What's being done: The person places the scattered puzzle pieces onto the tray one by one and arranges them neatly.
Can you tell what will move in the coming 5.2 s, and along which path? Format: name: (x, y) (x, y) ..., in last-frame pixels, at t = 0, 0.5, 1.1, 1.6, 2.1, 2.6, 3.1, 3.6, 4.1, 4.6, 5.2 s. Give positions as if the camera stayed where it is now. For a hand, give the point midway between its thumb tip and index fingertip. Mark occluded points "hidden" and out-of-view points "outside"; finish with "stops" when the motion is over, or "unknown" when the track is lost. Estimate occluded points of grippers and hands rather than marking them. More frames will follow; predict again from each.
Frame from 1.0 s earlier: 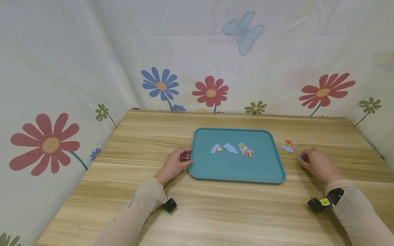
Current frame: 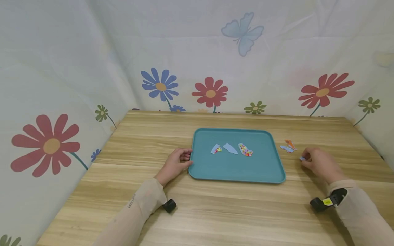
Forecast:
narrow light blue puzzle piece: (302, 159) (299, 152) (286, 146) (273, 146) (262, 146) (255, 147) (255, 149) (258, 151) stops
right hand: (295, 159) (291, 153) (278, 147) (266, 146) (255, 145) (250, 147) (250, 148) (256, 146) (264, 144) (277, 144) (288, 148)

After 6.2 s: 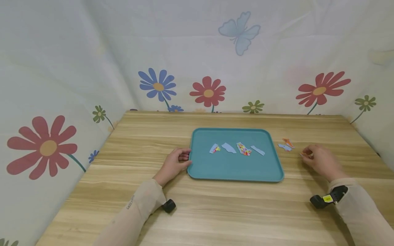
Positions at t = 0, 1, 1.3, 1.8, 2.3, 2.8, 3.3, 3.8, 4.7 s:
small orange puzzle piece: (303, 156) (303, 157) (303, 156) (303, 156) (303, 151) (294, 146) (278, 146) (260, 151) (233, 159)
right hand: (295, 155) (297, 157) (297, 157) (297, 156) (294, 152) (286, 148) (271, 147) (254, 150) (227, 159)

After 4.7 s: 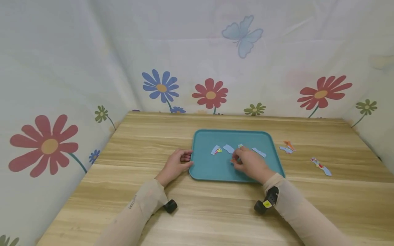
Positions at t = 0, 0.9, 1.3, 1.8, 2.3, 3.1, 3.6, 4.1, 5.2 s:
right hand: (228, 160) (223, 165) (225, 164) (234, 158) (248, 151) (272, 149) (287, 151) (299, 155) (313, 166)

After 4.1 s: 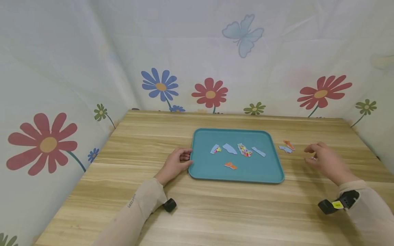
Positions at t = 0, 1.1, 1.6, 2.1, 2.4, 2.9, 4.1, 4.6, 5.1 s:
long multicolored puzzle piece with blue end: hidden (319, 164) (318, 164) (320, 164) (320, 163) (321, 157) (283, 149) (261, 153) (248, 160)
right hand: (298, 155) (312, 166) (313, 167) (313, 167) (314, 167) (313, 161) (277, 152) (258, 155) (244, 160)

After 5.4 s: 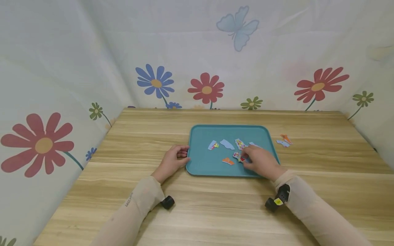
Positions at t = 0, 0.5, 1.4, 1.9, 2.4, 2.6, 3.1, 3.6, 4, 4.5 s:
right hand: (239, 159) (238, 160) (254, 145) (266, 141) (272, 141) (274, 143) (277, 144) stops

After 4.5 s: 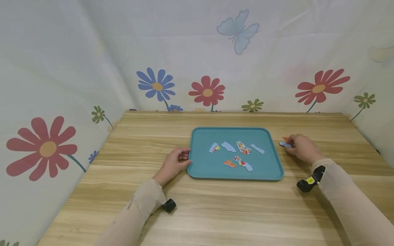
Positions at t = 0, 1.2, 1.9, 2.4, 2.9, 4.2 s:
wavy light blue puzzle piece: (286, 145) (273, 145) (260, 155) (258, 159) stops
right hand: (280, 146) (269, 148) (257, 155) (254, 160) (253, 161) (267, 144)

